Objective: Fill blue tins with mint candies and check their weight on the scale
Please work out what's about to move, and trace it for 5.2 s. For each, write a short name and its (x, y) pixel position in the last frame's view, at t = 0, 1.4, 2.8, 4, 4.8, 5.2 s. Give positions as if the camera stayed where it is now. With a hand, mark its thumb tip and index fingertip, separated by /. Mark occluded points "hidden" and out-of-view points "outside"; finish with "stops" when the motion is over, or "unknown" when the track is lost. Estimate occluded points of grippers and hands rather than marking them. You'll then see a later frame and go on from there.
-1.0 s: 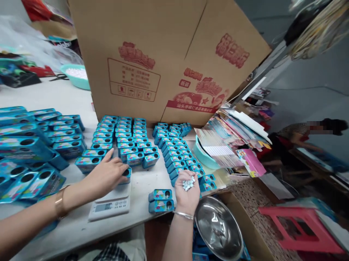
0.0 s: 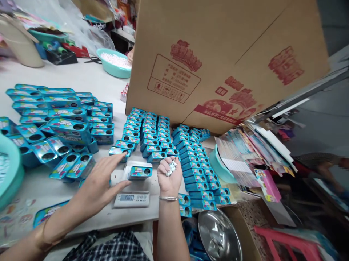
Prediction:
blue candy tin: (141, 172) (161, 167) (148, 176) (183, 166) (176, 166) (176, 166)
blue candy tin: (184, 199) (184, 199) (184, 199) (184, 199) (181, 194) (178, 190)
handful of pale blue mint candies: (171, 168) (164, 173) (187, 180) (225, 203) (210, 191) (214, 196)
left hand: (128, 179)/(127, 154) (157, 169)/(164, 166) (134, 159)/(115, 124) (192, 190)/(195, 178) (179, 186)/(180, 186) (175, 194)/(180, 185)
right hand: (176, 157)/(174, 160) (171, 166)/(170, 166) (193, 169)/(194, 171) (234, 195)/(234, 198) (220, 186)/(217, 188) (225, 190)/(223, 192)

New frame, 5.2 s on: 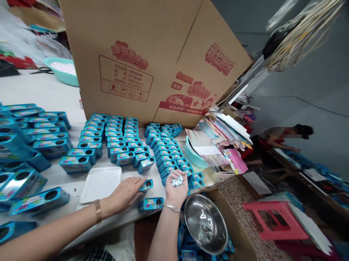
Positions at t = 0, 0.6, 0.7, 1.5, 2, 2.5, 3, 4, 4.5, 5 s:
blue candy tin: (145, 186) (96, 175) (96, 175) (97, 174) (112, 166) (117, 167) (113, 166) (102, 175) stops
handful of pale blue mint candies: (177, 181) (158, 176) (154, 174) (134, 166) (130, 173) (125, 172) (123, 171) (141, 169) (137, 166) (104, 155)
left hand: (143, 191)/(149, 180) (88, 176)/(79, 149) (62, 169)/(26, 138) (97, 182)/(99, 160) (106, 172)/(114, 163) (109, 167)/(120, 167) (103, 170)/(118, 166) (90, 173)/(81, 148) (70, 173)/(73, 156) (52, 182)/(58, 167)
right hand: (185, 173)/(185, 176) (163, 165)/(163, 167) (159, 163)/(159, 166) (141, 155)/(139, 158) (137, 163)/(134, 163) (133, 162)/(131, 163) (131, 163)/(129, 163) (144, 159)/(144, 160) (142, 156)/(141, 158) (110, 141)/(106, 145)

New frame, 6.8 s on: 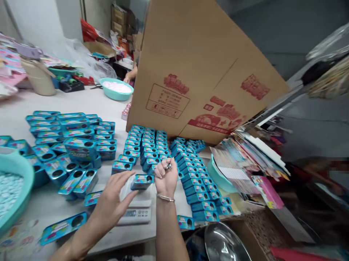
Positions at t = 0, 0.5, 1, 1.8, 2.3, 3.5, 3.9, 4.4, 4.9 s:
blue candy tin: (142, 181) (146, 180) (146, 181) (144, 180) (146, 180) stops
handful of pale blue mint candies: (168, 166) (166, 169) (184, 172) (169, 171) (189, 177) (169, 172) (194, 178) (208, 190) (205, 188)
left hand: (134, 190)/(134, 173) (148, 184)/(148, 169) (128, 179)/(124, 162) (142, 185)/(141, 169) (140, 180)/(139, 173) (149, 173)/(149, 171) (134, 173)/(134, 167) (140, 174)/(141, 169) (145, 176)/(144, 178)
right hand: (171, 157)/(168, 162) (170, 161)/(167, 167) (187, 164)/(186, 170) (172, 163)/(170, 169) (190, 168)/(190, 174) (173, 166)/(170, 171) (193, 170)/(195, 177) (208, 181)/(210, 189) (206, 180)/(207, 186)

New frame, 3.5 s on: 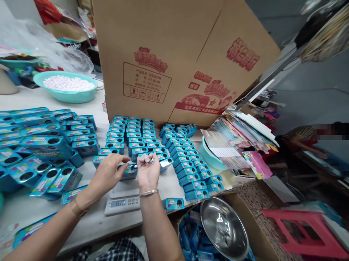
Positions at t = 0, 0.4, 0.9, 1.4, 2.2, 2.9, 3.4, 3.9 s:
blue candy tin: (130, 171) (126, 172) (126, 172) (130, 171) (163, 173) stops
blue candy tin: (174, 204) (174, 204) (174, 204) (174, 204) (174, 204) (178, 200) (128, 173) (120, 171)
handful of pale blue mint candies: (151, 160) (175, 163) (189, 172) (188, 171) (208, 181) (214, 185) (181, 169) (157, 163)
left hand: (128, 164)/(129, 162) (109, 166)/(110, 160) (117, 166)/(120, 160) (127, 167)/(126, 169) (163, 177)/(165, 170) (172, 206)/(177, 197) (129, 174)/(129, 154) (72, 183)/(62, 164)
right hand: (155, 153)/(152, 158) (174, 154)/(177, 161) (190, 163)/(192, 170) (189, 162)/(190, 169) (211, 172)/(212, 178) (218, 176)/(218, 182) (183, 162)/(183, 167) (162, 155)/(160, 155)

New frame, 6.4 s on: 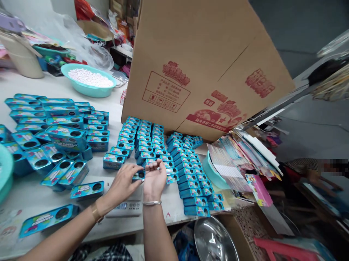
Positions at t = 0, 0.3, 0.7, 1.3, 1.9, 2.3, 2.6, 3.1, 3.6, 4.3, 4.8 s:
blue candy tin: (139, 175) (139, 175) (135, 177) (135, 177) (139, 175) (160, 172) stops
blue candy tin: (49, 220) (49, 220) (49, 220) (49, 220) (49, 220) (49, 220) (49, 220) (49, 220) (41, 226) (40, 228) (51, 240)
left hand: (141, 180)/(144, 170) (141, 179)/(144, 169) (136, 179)/(135, 159) (132, 177)/(131, 174) (141, 179)/(145, 169) (160, 177)/(165, 171) (164, 176)/(168, 168) (157, 184)/(164, 165) (28, 234)/(1, 216) (49, 226)/(45, 209) (66, 229)/(68, 226)
right hand: (161, 163)/(159, 163) (162, 163)/(161, 163) (173, 163)/(173, 163) (182, 170)/(182, 170) (186, 171)/(186, 172) (206, 184)/(206, 184) (203, 183)/(203, 184) (189, 176)/(189, 176) (8, 152)/(3, 156) outside outside

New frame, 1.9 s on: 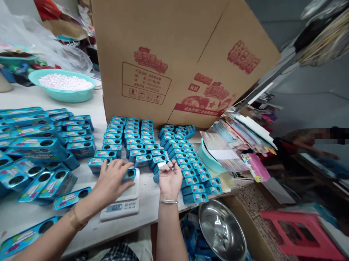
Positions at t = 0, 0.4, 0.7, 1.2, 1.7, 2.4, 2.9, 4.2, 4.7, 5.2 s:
blue candy tin: (129, 174) (152, 168) stops
blue candy tin: (27, 238) (27, 238) (27, 238) (27, 238) (26, 242) (28, 244) (38, 254) (124, 177) (126, 176) (131, 172)
handful of pale blue mint candies: hidden hidden hidden hidden hidden outside outside (175, 179) (165, 176) (147, 177)
left hand: (131, 178)/(134, 167) (151, 173)/(156, 165) (156, 170)/(159, 162) (148, 179)/(153, 160) (8, 254)/outside (35, 241)/(28, 225) (53, 241)/(55, 238) (81, 190)/(73, 172) (124, 184)/(123, 168) (131, 177)/(136, 165)
right hand: (176, 162)/(175, 163) (197, 172)/(198, 172) (193, 171)/(194, 171) (177, 166)/(178, 166) outside outside outside (178, 168)/(179, 169) (167, 165)/(166, 168) (154, 167)/(151, 167)

